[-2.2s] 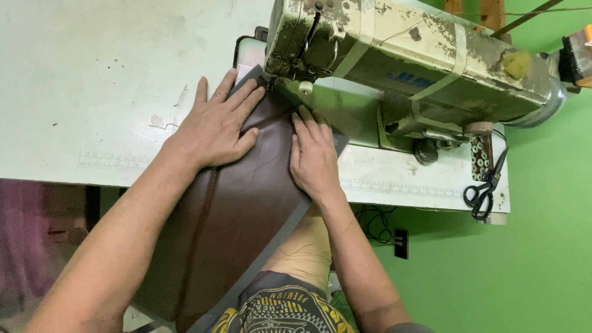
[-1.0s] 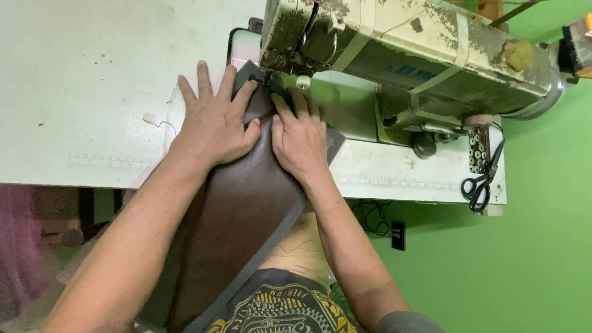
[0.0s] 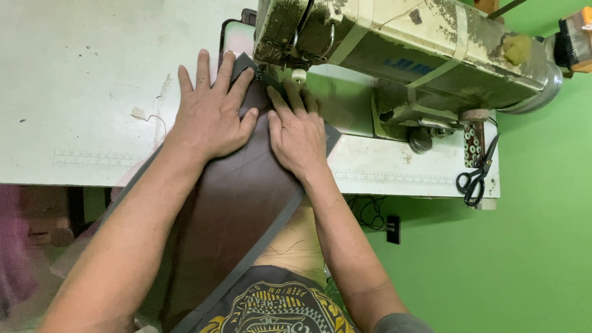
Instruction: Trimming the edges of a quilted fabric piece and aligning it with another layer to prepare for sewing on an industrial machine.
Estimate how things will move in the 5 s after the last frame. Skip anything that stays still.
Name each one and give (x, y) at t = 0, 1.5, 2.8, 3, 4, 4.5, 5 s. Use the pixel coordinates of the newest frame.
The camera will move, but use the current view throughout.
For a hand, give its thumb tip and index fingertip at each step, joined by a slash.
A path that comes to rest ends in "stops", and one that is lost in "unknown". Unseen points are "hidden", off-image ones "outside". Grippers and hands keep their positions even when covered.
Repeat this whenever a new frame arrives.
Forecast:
brown quilted leather panel with gray backing: (209, 192) (218, 186) (237, 176) (237, 178) (231, 162) (224, 153) (227, 160)
left hand: (257, 110)/(250, 67) (261, 158)/(259, 122) (259, 128)/(259, 104) (260, 128)/(260, 105) (259, 119)/(264, 100) (258, 111)/(248, 103) (264, 161)/(261, 121)
right hand: (271, 112)/(269, 87) (272, 114)/(265, 87) (265, 115)/(266, 97) (264, 112)/(263, 90) (275, 90)/(273, 63) (272, 77)/(276, 66) (397, 153)/(411, 136)

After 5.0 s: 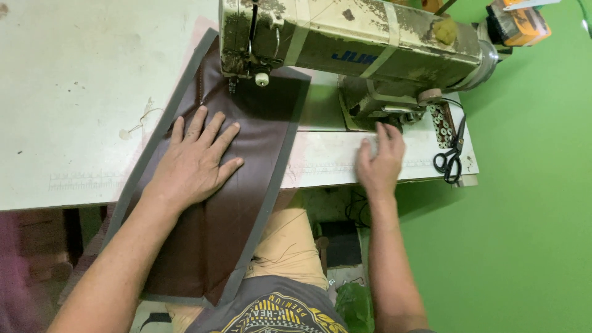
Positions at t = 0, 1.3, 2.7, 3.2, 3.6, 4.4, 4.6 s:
brown quilted leather panel with gray backing: (208, 166) (200, 169) (197, 170) (194, 161) (191, 148) (181, 109) (183, 104)
left hand: (242, 162)/(236, 128) (237, 167)/(210, 110) (219, 171)/(221, 132) (222, 159)/(221, 119) (222, 139)/(219, 99) (236, 169)/(204, 104) (238, 173)/(203, 104)
right hand: (367, 142)/(378, 125) (243, 109)/(230, 95) (262, 173)/(257, 153) (262, 157)/(259, 138) (260, 136)/(256, 116) (255, 110)/(264, 113) (256, 97)/(256, 82)

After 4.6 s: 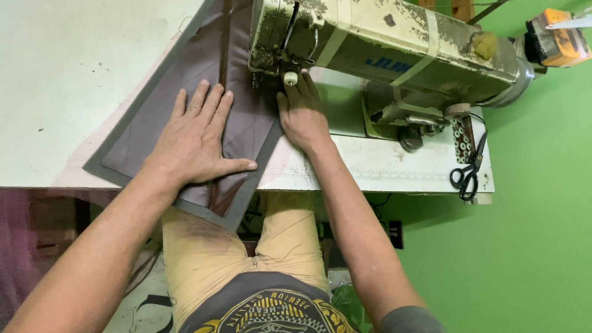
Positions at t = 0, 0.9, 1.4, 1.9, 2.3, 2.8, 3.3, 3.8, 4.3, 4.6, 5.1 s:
brown quilted leather panel with gray backing: (209, 95) (211, 64) (211, 59) (212, 45) (213, 37) (217, 22) (194, 12) (165, 31) (163, 28) (163, 29) (157, 29)
silver sewing machine handwheel: (520, 84) (520, 84) (520, 84) (520, 84) (520, 84) (520, 84) (520, 84) (506, 81) stops
left hand: (257, 171)/(229, 97) (252, 151)/(231, 71) (252, 133)/(231, 53) (253, 118)/(231, 40) (252, 111)/(229, 33) (254, 98)/(239, 25) (261, 100)/(240, 46) (264, 108)/(238, 68) (261, 107)/(234, 67) (260, 106)/(233, 67) (256, 106)/(228, 63)
right hand: (281, 94)/(283, 78) (286, 79)/(298, 91) (303, 94)/(307, 99) (299, 88)/(300, 94) (307, 106)/(306, 110) (312, 94)/(308, 98) (443, 121)/(419, 124) (517, 61)/(512, 82) (524, 65)/(515, 79) (516, 96)/(494, 114) (526, 74)/(517, 95)

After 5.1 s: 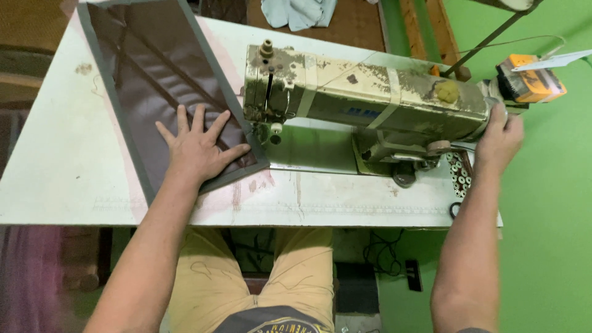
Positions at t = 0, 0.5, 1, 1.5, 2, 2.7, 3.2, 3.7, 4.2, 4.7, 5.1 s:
brown quilted leather panel with gray backing: (168, 91) (167, 89) (122, 107) (97, 148) (104, 155) (106, 155) (107, 151) (102, 156) (104, 156) (111, 157) (142, 168)
black scissors: (456, 207) (456, 207) (456, 207) (456, 207) (473, 202) (469, 207) (467, 205) (475, 206) (322, 252) (248, 238) (360, 239)
silver sewing machine handwheel: (487, 115) (490, 111) (488, 112) (493, 118) (500, 123) (491, 125) (465, 134) stops
left hand: (248, 146)/(227, 113) (246, 147)/(225, 114) (208, 169)/(188, 132) (187, 206)/(169, 165) (215, 265)/(191, 208) (197, 241)/(195, 210) (198, 237)/(201, 208) (192, 237)/(198, 207) (193, 239)/(196, 208) (197, 240)/(204, 215) (253, 288)/(242, 215)
right hand: (501, 106)/(497, 125) (493, 90)/(496, 109) (487, 92)/(494, 110) (506, 106)/(501, 121) (453, 209)/(464, 207) (506, 115)/(487, 114) (472, 188)/(487, 194) (470, 209)/(478, 216) (343, 266)/(330, 253) (259, 255)/(255, 235) (358, 260)/(366, 241)

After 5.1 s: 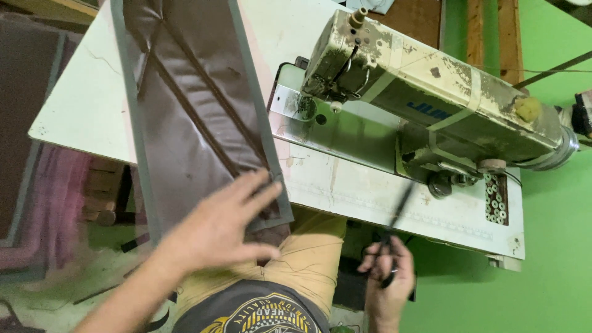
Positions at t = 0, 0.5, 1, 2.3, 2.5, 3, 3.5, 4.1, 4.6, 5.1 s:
brown quilted leather panel with gray backing: (199, 113) (206, 130) (195, 139) (204, 183) (206, 183) (208, 180) (214, 186) (236, 186) (234, 180) (236, 180)
black scissors: (389, 235) (497, 228) (494, 226) stops
left hand: (284, 258)/(284, 184) (252, 156)/(261, 124) (239, 138)/(234, 113) (216, 124)/(188, 112) (215, 122)/(197, 118) (216, 118)/(198, 117) (227, 123)/(212, 117) (260, 106)/(275, 74) (287, 135)/(285, 110) (288, 135)/(290, 114)
right hand: (381, 255)/(392, 238) (480, 235)/(494, 236) (480, 234)/(500, 233) (253, 168)/(261, 146) (256, 169)/(263, 149) (261, 171)/(264, 150) (233, 171)/(233, 147) (299, 160)/(303, 135) (304, 145)/(302, 121) (308, 144)/(304, 127)

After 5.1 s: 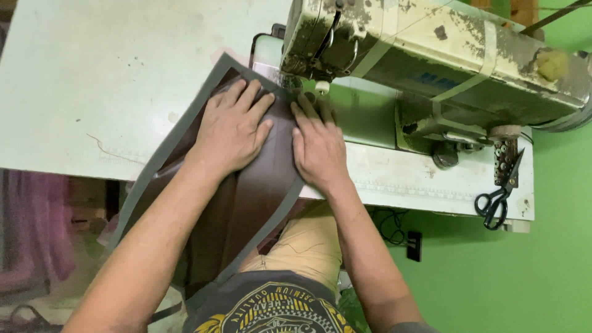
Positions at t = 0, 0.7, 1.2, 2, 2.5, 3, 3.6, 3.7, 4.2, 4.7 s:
brown quilted leather panel with gray backing: (220, 180) (225, 181) (226, 173) (217, 168) (213, 162) (195, 151) (205, 151) (206, 151) (207, 148) (206, 155)
left hand: (271, 123)/(271, 98) (276, 120)/(274, 96) (278, 107)/(276, 81) (285, 126)/(275, 78) (286, 113)/(275, 64) (283, 111)/(262, 63) (278, 180)/(280, 130) (278, 182)/(283, 132) (268, 171)/(287, 145) (264, 177)/(286, 154)
right hand: (295, 130)/(289, 110) (286, 107)/(298, 127) (303, 117)/(299, 98) (303, 117)/(300, 95) (307, 99)/(304, 79) (303, 80)/(318, 97) (326, 89)/(327, 73) (358, 120)/(357, 131) (437, 158)/(448, 153) (335, 139)/(329, 118)

